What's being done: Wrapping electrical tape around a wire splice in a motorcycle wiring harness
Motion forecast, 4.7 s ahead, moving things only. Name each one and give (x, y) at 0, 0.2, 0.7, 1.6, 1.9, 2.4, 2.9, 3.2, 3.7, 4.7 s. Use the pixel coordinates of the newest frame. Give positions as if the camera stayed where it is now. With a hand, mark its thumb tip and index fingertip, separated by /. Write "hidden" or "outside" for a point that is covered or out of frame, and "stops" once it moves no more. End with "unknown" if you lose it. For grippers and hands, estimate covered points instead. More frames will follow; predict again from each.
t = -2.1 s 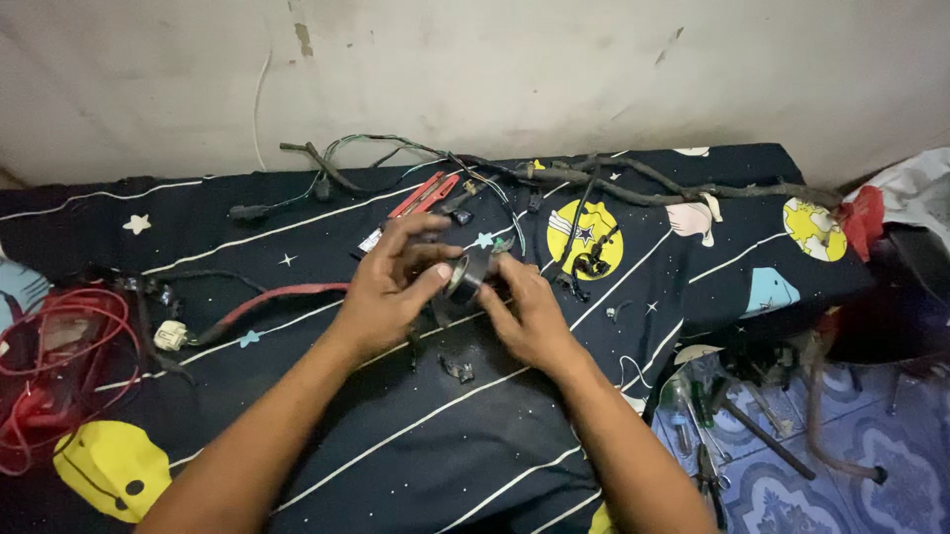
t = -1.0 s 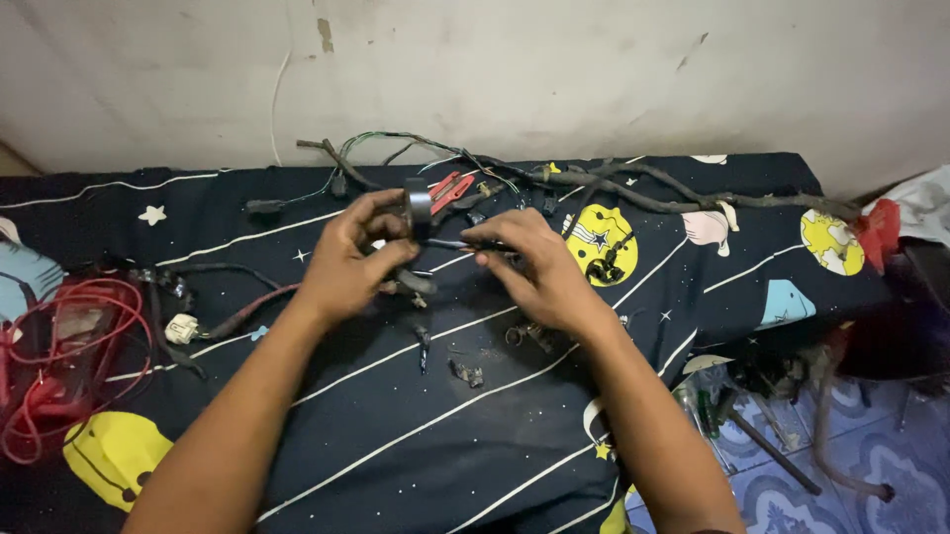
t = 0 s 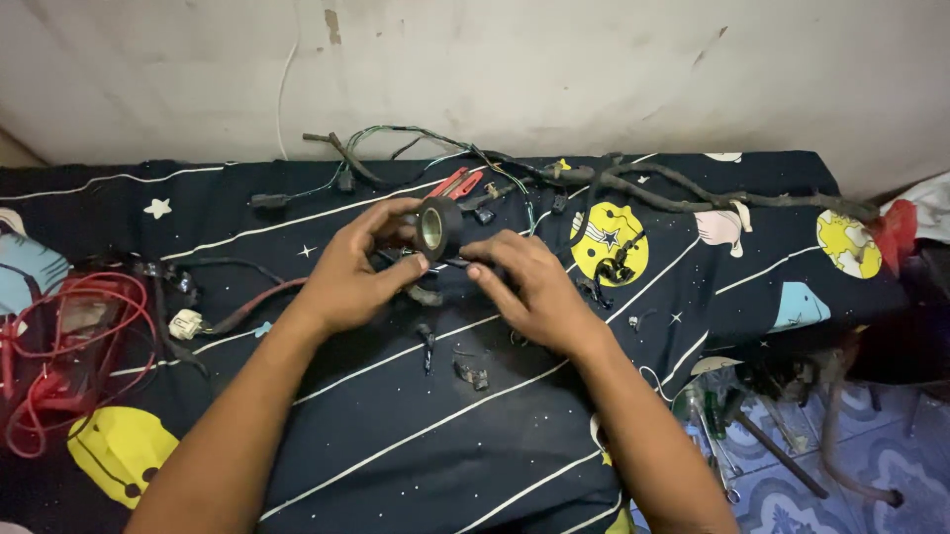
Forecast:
black electrical tape roll: (439, 228) (444, 233) (440, 238) (426, 241) (419, 240) (424, 245) (427, 245) (436, 256) (456, 285) (454, 273)
left hand: (425, 263)/(425, 201) (434, 263)/(429, 203) (462, 279)/(447, 213) (448, 278)/(444, 218) (440, 268)/(435, 208) (442, 280)/(442, 218) (449, 280)/(445, 216) (454, 301)/(449, 219) (450, 282)/(449, 257) (455, 304)/(456, 247)
right hand: (471, 269)/(461, 257) (472, 271)/(464, 257) (473, 275)/(462, 260) (495, 281)/(495, 241) (495, 281)/(495, 254) (490, 285)/(477, 251) (464, 272)/(461, 254) (466, 266)/(462, 252) (473, 262)/(471, 252) (475, 262)/(473, 254)

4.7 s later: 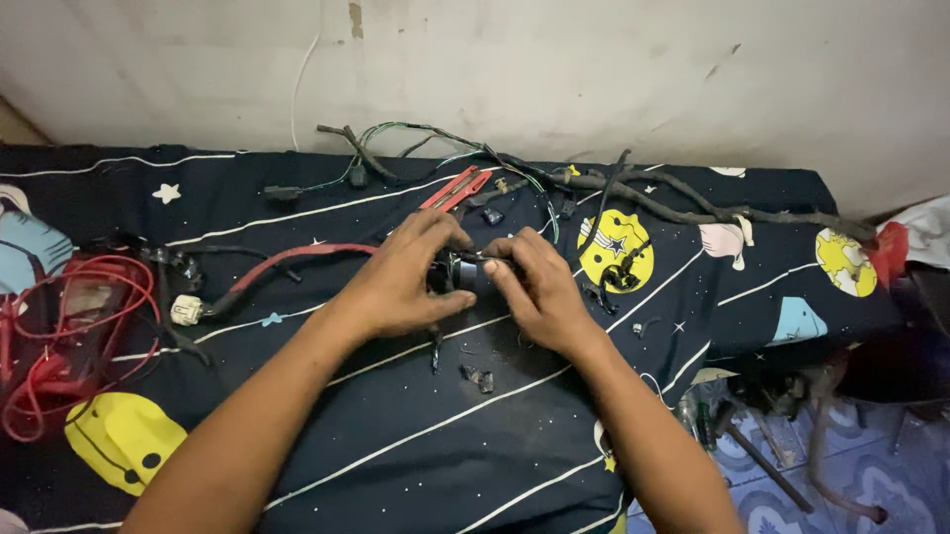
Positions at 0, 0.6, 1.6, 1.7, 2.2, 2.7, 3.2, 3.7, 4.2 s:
black electrical tape roll: (466, 273) (464, 260) (468, 268) (467, 268) (467, 268) (466, 265) (473, 290) (477, 290) (469, 269)
left hand: (466, 304)/(469, 248) (466, 289)/(474, 240) (471, 298)/(477, 244) (470, 298)/(476, 243) (471, 297)/(488, 246) (469, 291)/(482, 240) (489, 345)/(494, 240) (487, 322)/(493, 261) (470, 284)/(468, 243)

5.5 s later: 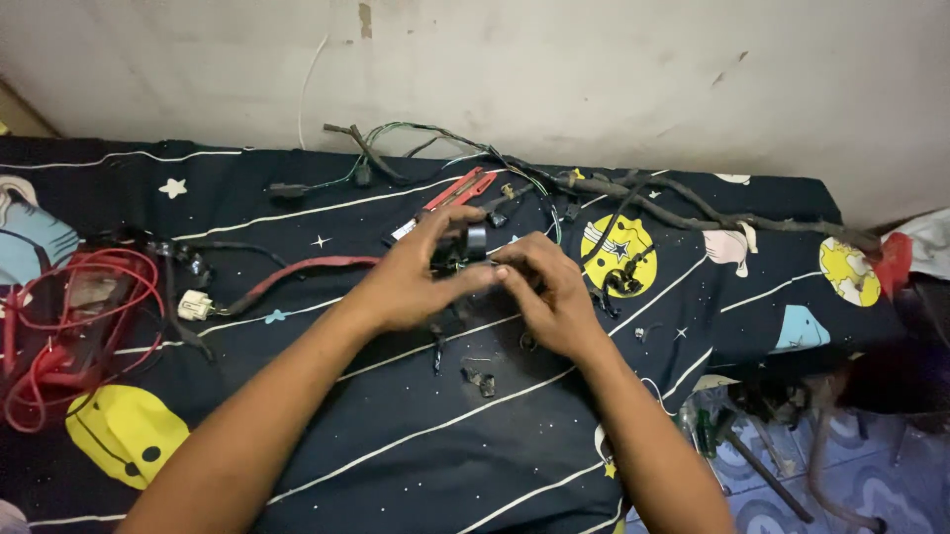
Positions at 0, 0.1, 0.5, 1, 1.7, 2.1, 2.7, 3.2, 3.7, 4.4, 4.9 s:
black electrical tape roll: (471, 243) (473, 259) (478, 282) (482, 287) (485, 292) (484, 290) (469, 239) (466, 231) (476, 270) (481, 274) (475, 282)
left hand: (494, 281)/(484, 218) (490, 307)/(483, 228) (490, 326)/(490, 245) (487, 335)/(494, 254) (491, 324)/(496, 261) (485, 322)/(494, 258) (461, 236)/(455, 205) (479, 240)/(479, 208) (494, 305)/(490, 245) (489, 297)/(482, 261) (482, 279)/(479, 264)

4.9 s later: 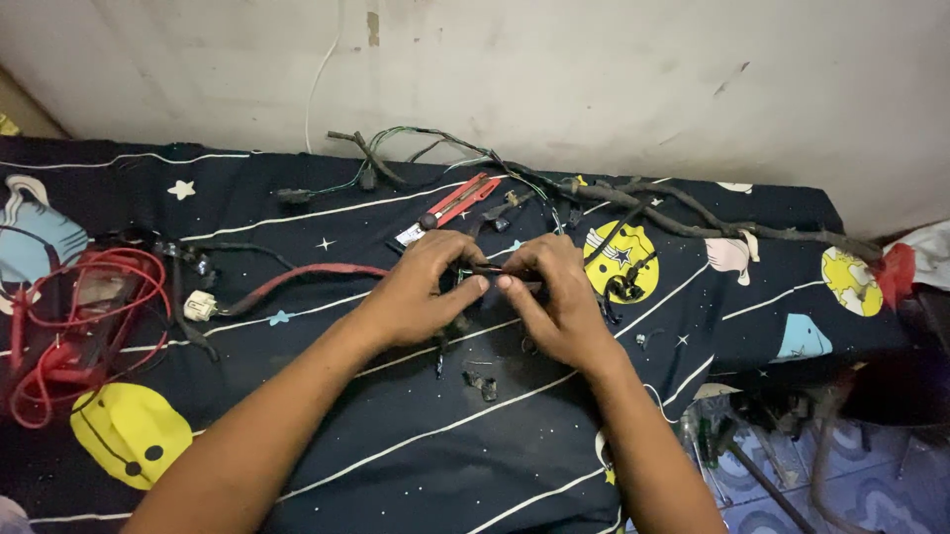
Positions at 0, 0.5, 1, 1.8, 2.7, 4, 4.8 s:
left hand: (484, 282)/(481, 267) (478, 285)/(481, 265) (481, 291)/(482, 272) (474, 285)/(472, 275) (484, 322)/(481, 260) (478, 290)/(484, 269) (483, 314)/(493, 256)

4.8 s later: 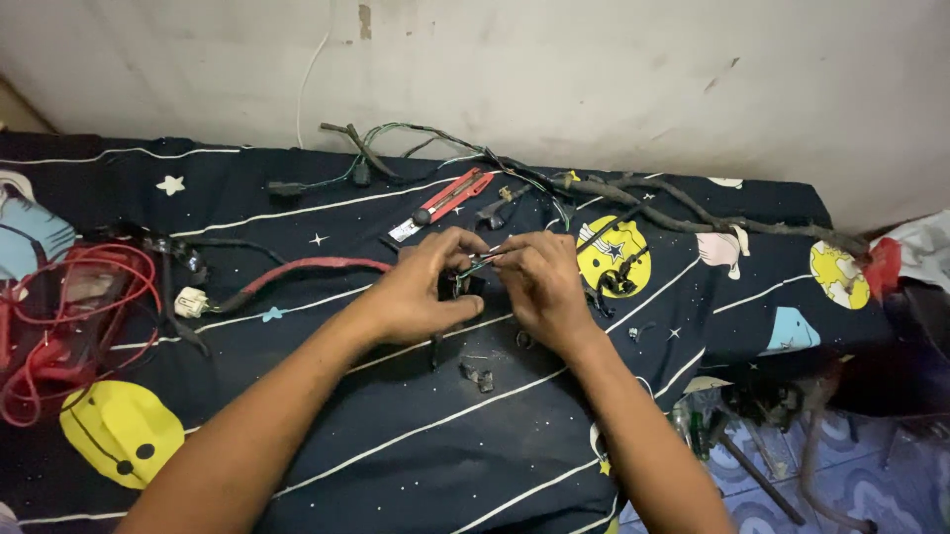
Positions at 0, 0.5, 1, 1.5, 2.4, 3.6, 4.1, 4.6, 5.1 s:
black electrical tape roll: (462, 282) (461, 282) (466, 282) (465, 277) (465, 285) (455, 278) (476, 256) (489, 252) (503, 218)
motorcycle wiring harness: (485, 258) (485, 263) (488, 258) (488, 256) (486, 263) (482, 274) (476, 276) (482, 274) (489, 270)
left hand: (477, 309)/(487, 251) (479, 288)/(475, 262) (474, 267)/(466, 263) (464, 260)/(454, 258) (462, 266)/(462, 251) (460, 279)/(460, 268) (457, 282)/(463, 271) (467, 285)/(474, 263) (475, 285)/(473, 267)
right hand: (496, 263)/(497, 268) (500, 273)/(507, 271) (503, 268)/(512, 269) (504, 265)/(516, 266) (499, 273)/(512, 262) (490, 286)/(505, 274) (466, 268)/(459, 256) (487, 261)/(476, 241) (507, 244)/(497, 221)

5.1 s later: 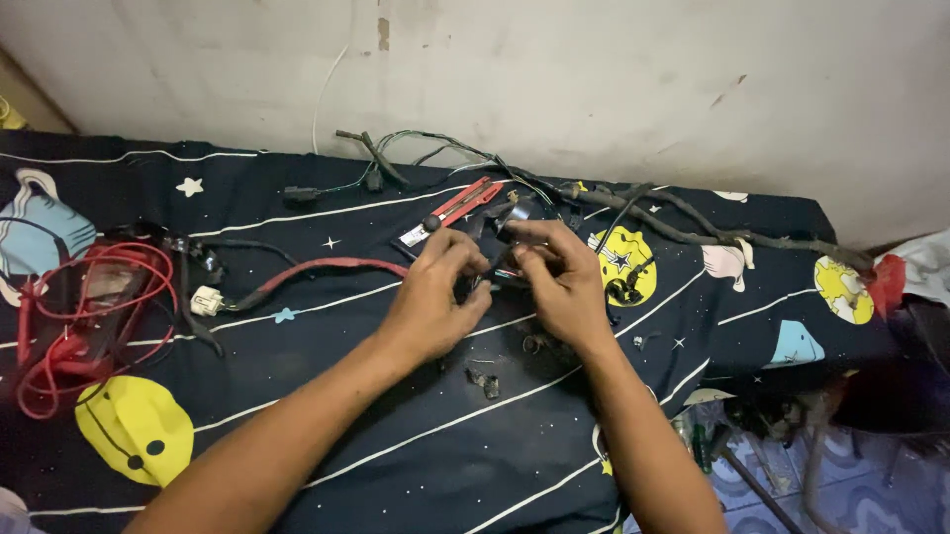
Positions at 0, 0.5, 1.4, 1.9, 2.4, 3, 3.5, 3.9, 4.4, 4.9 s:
black electrical tape roll: (515, 224) (495, 237) (488, 292) (490, 303) (517, 303) (498, 292) (494, 287) (518, 263) (513, 231) (503, 283)
motorcycle wiring harness: (500, 274) (488, 274) (503, 257) (500, 255) (500, 252) (498, 258) (497, 263) (499, 271) (498, 271) (487, 273)
left hand: (486, 289)/(485, 271) (489, 285)/(475, 241) (490, 311)/(503, 261) (505, 280)/(498, 272) (500, 301)/(477, 247) (484, 298)/(490, 252) (483, 297)/(492, 249) (476, 295)/(489, 260) (492, 284)/(497, 269) (485, 288)/(500, 257)
right hand: (518, 249)/(509, 226) (503, 272)/(492, 281) (513, 256)/(507, 256) (510, 253)/(504, 256) (522, 250)/(511, 249) (512, 259)/(503, 254) (488, 311)/(498, 260) (500, 284)/(501, 240) (513, 273)/(497, 240) (544, 269)/(543, 236)

